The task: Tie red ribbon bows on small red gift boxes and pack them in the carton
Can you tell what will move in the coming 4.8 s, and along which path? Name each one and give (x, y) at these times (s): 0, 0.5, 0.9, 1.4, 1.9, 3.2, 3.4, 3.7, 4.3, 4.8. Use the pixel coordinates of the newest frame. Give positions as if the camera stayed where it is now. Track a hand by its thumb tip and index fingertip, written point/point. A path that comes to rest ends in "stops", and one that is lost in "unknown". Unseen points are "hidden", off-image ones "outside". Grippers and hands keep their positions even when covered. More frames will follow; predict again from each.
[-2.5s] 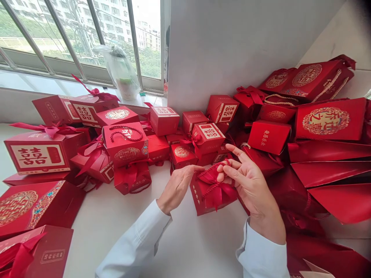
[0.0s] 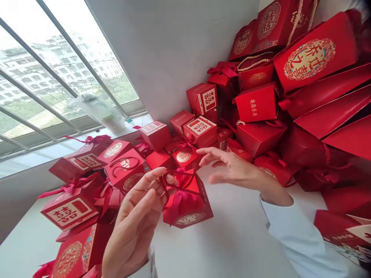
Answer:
small red gift box with bow and cord handles: (187, 201) (161, 205) (162, 203) (169, 213) (175, 215) (165, 191) (165, 204) (157, 212) (180, 202) (189, 206)
left hand: (153, 186)/(160, 169) (104, 202)/(109, 188) (114, 196)/(112, 183) (71, 226)/(133, 168) (7, 252)/(133, 158) (140, 202)/(171, 155) (185, 218)/(187, 160) (218, 242)/(203, 167) (131, 185)/(160, 159) (172, 185)/(186, 172)
right hand: (206, 181)/(196, 154) (181, 233)/(173, 165) (180, 231)/(173, 171) (194, 215)/(173, 177) (201, 213)/(179, 189) (195, 185)/(179, 188) (189, 207)/(174, 188) (189, 239)/(196, 174) (199, 192)/(190, 193) (208, 215)/(204, 169)

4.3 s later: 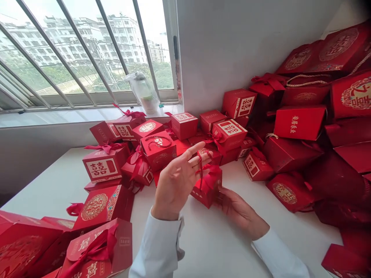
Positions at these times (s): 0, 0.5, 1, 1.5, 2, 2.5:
small red gift box with bow and cord handles: (207, 185) (213, 192) (213, 192) (210, 192) stops
left hand: (187, 152)/(206, 141) (214, 165)/(223, 159) (215, 173)/(219, 164) (183, 181)/(185, 180) (195, 212)/(199, 165) (211, 210)/(192, 160)
right hand: (219, 184)/(207, 183) (224, 207)/(226, 166) (217, 211)/(220, 172) (232, 201)/(228, 169) (246, 192)/(241, 194) (228, 197)/(219, 183)

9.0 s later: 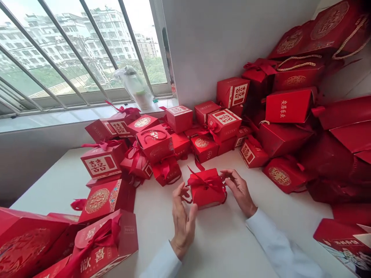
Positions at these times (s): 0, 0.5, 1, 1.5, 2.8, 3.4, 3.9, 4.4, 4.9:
red gift box with flap lid and round emblem: (207, 189) (207, 191) (207, 192) (211, 193) (204, 188) (209, 191) (214, 196) (218, 196) (215, 196)
red satin ribbon: (206, 182) (207, 183) (200, 177) (231, 174) (208, 184) (209, 184) (214, 191) (218, 188) (216, 186)
left hand: (194, 200)/(184, 183) (196, 183)/(199, 185) (204, 183)/(201, 178) (208, 187)/(209, 187) (168, 164)/(175, 174) (202, 182)/(202, 188) (206, 199)/(196, 201) (205, 192)/(210, 198) (201, 184)/(205, 194)
right hand: (226, 178)/(222, 172) (224, 184)/(219, 185) (200, 177)/(202, 181) (249, 162)/(243, 166) (261, 177)/(256, 168) (220, 185)/(224, 189) (223, 185)/(218, 181) (223, 185)/(225, 188) (224, 181)/(224, 184)

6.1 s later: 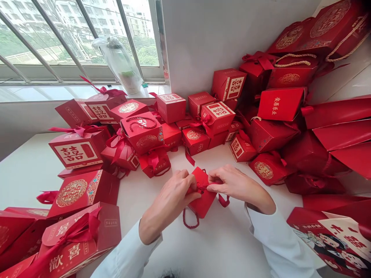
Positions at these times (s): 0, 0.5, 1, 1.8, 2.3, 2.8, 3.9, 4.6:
red gift box with flap lid and round emblem: (201, 194) (200, 194) (199, 194) (198, 197) (200, 198) (200, 199) stops
left hand: (199, 191)/(192, 194) (190, 188)/(187, 197) (192, 184)/(190, 188) (196, 179)/(190, 189) (192, 192)/(184, 197) (193, 200)/(187, 201) (193, 199)/(184, 205) (210, 193)/(211, 194)
right hand: (211, 187)/(223, 188) (207, 187)/(218, 190) (210, 185)/(217, 188) (213, 181)/(220, 186) (209, 191)/(218, 193) stops

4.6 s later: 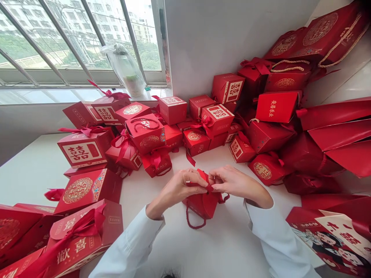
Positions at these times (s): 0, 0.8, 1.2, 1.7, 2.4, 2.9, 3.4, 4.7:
red satin ribbon: (208, 188) (210, 185) (209, 184) (209, 184) (219, 181) (225, 182) (223, 184) (223, 181)
left hand: (210, 190)/(211, 192) (208, 190)/(212, 191) (208, 188)/(209, 192) (208, 189)/(204, 197) (208, 182)/(211, 184) (211, 183)/(212, 180) (209, 180)/(205, 181) (211, 190)/(207, 178)
right hand: (213, 188)/(216, 191) (211, 188)/(216, 188) (212, 188)/(216, 189) (212, 188)/(215, 188) (224, 175)/(218, 163) (229, 182)/(223, 172) (226, 185)/(218, 177) (227, 177)/(234, 181)

